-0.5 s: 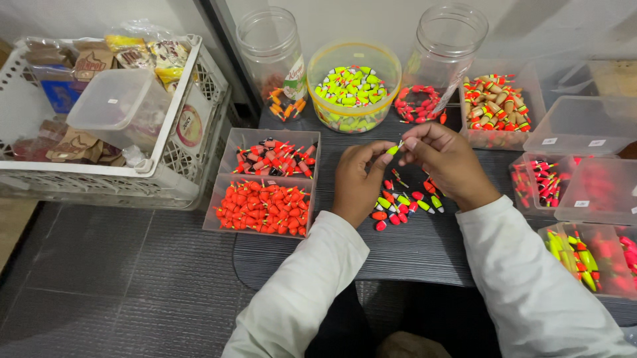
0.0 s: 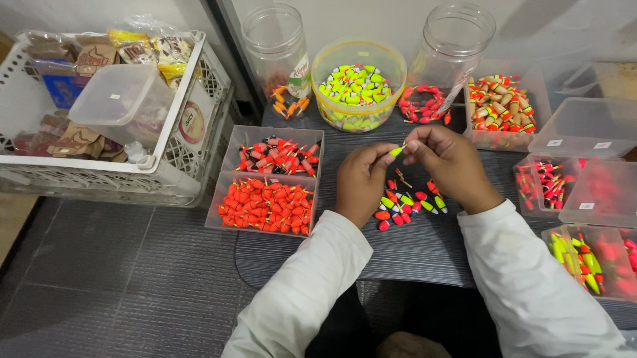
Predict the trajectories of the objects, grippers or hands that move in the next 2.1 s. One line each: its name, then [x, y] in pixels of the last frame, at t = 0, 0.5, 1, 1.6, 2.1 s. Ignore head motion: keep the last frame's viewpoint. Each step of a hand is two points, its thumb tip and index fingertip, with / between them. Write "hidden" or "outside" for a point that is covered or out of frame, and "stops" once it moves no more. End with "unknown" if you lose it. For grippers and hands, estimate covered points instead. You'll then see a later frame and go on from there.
small neon yellow fishing float: [396, 151] [399, 152] [387, 123] hidden hidden
left hand: [391, 152]/[397, 145] [390, 153]/[398, 145] [375, 146]/[371, 131] [366, 150]/[371, 141] [383, 185]/[397, 179]
right hand: [410, 143]/[406, 139] [408, 142]/[404, 140] [400, 120]/[401, 117] [417, 165]/[413, 155] [409, 176]/[410, 171]

